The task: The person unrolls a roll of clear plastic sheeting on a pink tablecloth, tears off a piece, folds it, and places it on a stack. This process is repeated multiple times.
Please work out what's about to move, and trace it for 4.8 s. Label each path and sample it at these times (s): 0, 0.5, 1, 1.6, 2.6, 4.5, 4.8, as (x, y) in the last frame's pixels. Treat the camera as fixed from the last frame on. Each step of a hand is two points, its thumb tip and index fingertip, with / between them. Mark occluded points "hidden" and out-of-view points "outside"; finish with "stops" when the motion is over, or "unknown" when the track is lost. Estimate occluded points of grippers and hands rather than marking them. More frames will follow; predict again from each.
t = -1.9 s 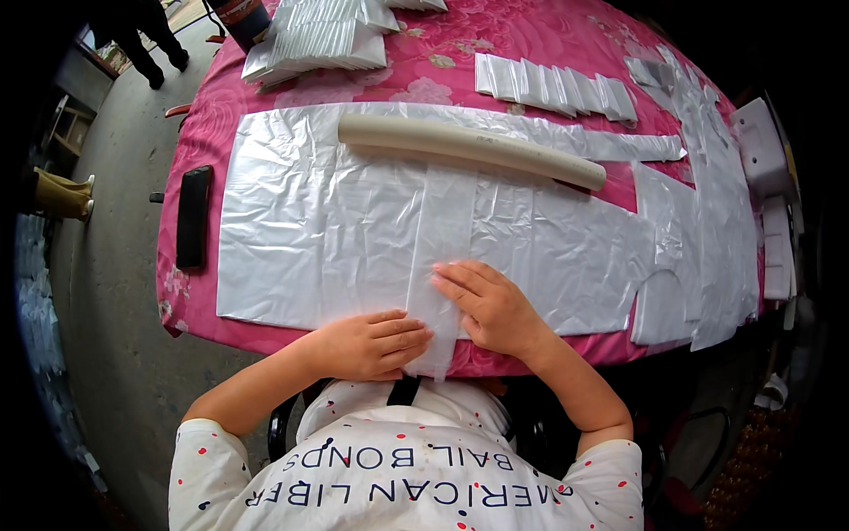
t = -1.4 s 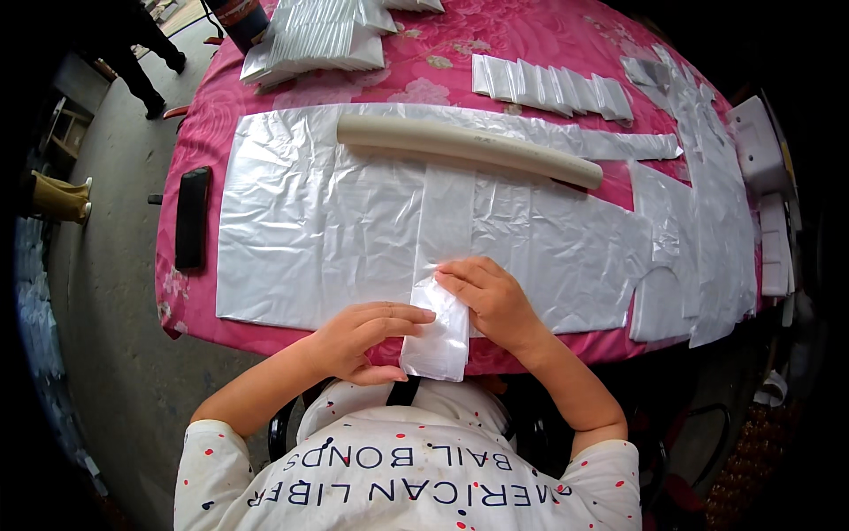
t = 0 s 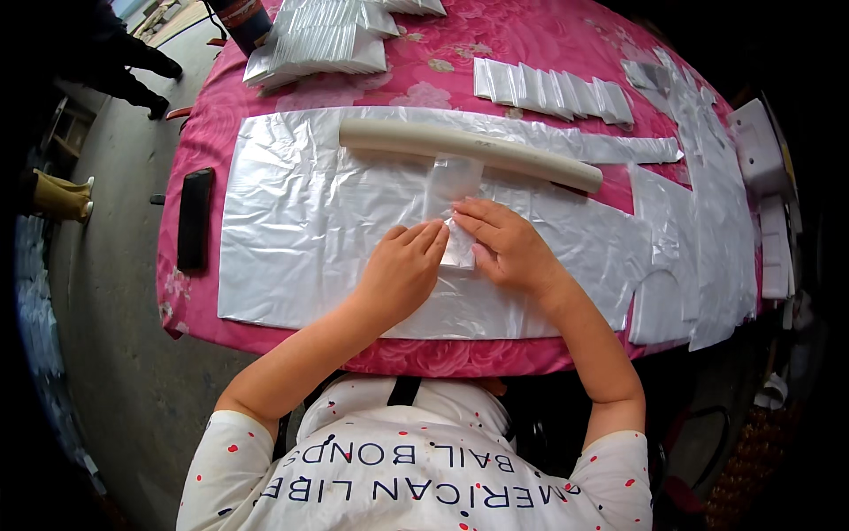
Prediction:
small folded plastic bag: (454, 219) (444, 273) (446, 268) (444, 270) (464, 238) hidden (416, 315)
left hand: (431, 263)/(445, 227) (406, 316)/(439, 286) (411, 306)/(439, 279) (416, 307)/(439, 285) (466, 275)/(456, 209) (342, 394)/(344, 389) (370, 342)/(374, 308)
right hand: (475, 250)/(460, 217) (464, 299)/(451, 285) (475, 293)/(462, 278) (474, 296)/(464, 282) (462, 237)/(471, 256) (339, 387)/(310, 355) (441, 300)/(431, 282)

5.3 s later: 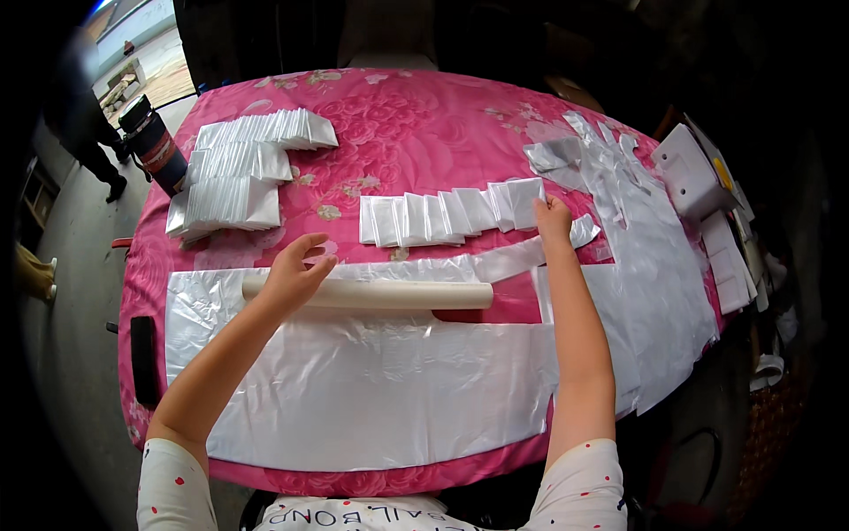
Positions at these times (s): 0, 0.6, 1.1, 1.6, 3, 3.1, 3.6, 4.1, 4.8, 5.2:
white plastic pipe: (369, 295) (369, 295) (369, 295) (369, 295) (369, 295) (369, 295) (369, 295) (369, 295) (369, 295) (370, 318)
bunch of folded plastic bags: (444, 216) (406, 222) (368, 274) (357, 404) (308, 162) (310, 158) (300, 158) (308, 162) (316, 157) (316, 157)
left hand: (332, 260)/(326, 242) (414, 203)/(403, 219) (377, 304)/(348, 255) (386, 439)/(330, 353) (319, 171)/(295, 172) (318, 161)/(293, 163) (287, 173)/(283, 138) (293, 191)/(292, 138) (262, 321)/(250, 268) (350, 429)/(349, 383)
right hand: (530, 199)/(534, 196) (425, 216)/(436, 216) (371, 308)/(390, 241) (357, 423)/(371, 351) (301, 200)/(326, 153) (300, 197)/(325, 153) (297, 190)/(322, 147) (305, 197)/(336, 147) (345, 235)/(358, 196) (449, 360)/(453, 321)

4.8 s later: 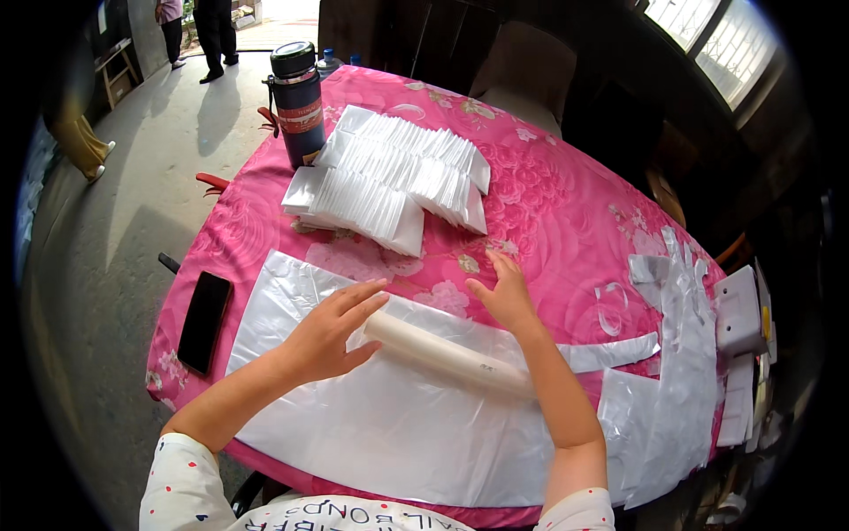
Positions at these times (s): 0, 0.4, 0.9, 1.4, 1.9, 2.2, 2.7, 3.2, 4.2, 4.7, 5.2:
white plastic pipe: (448, 357) (470, 369) (463, 438) (487, 450) (491, 458) (494, 464) (482, 447) (486, 449) stops
translucent plastic bag with handles: (405, 405) (405, 405) (405, 405) (440, 395) (469, 452) (430, 416) (387, 381) (407, 410) (420, 414) (391, 381) (387, 385)
left hand: (377, 345)/(393, 296) (417, 461)/(439, 424) (463, 496)/(483, 443) (482, 498)/(499, 450) (504, 510)/(517, 475) (396, 441)/(393, 440) (282, 386)/(310, 365) (467, 451)/(488, 421) (461, 456)/(474, 420) (467, 447)/(480, 418) (484, 356)/(488, 347)
right hand: (468, 284)/(490, 251) (517, 424)/(533, 392) (493, 465)/(509, 434) (629, 442)/(634, 434) (527, 491)/(538, 486) (463, 525)/(480, 512) (449, 523)/(468, 516) (451, 526)/(466, 518) (638, 343)/(631, 325) (310, 392)/(320, 353) (504, 466)/(517, 437)

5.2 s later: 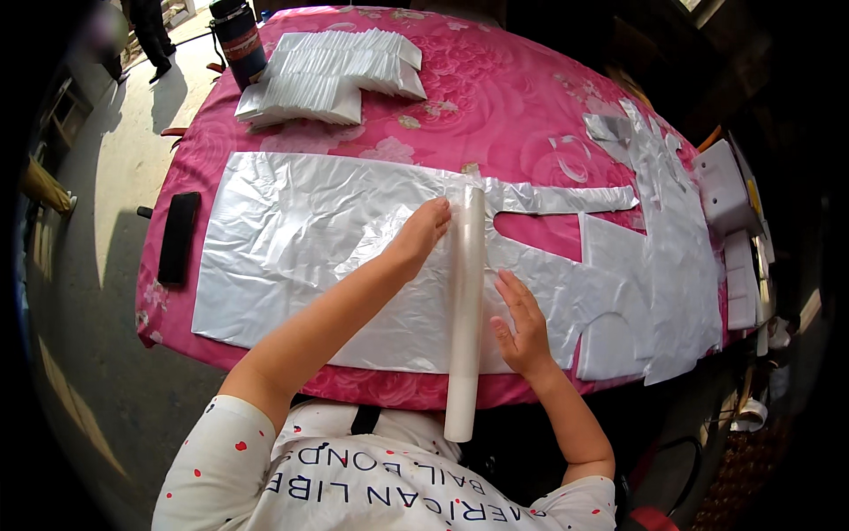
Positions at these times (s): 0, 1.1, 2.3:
white plastic pipe: (468, 308) (247, 281) (331, 259)
translucent plastic bag with handles: (352, 252) (251, 242) (337, 233)
left hand: (441, 202)/(449, 201) (242, 370)/(224, 342) (315, 392)/(343, 376)
right hand: (488, 319)/(495, 282) (227, 291)/(214, 256) (296, 287)/(310, 256)

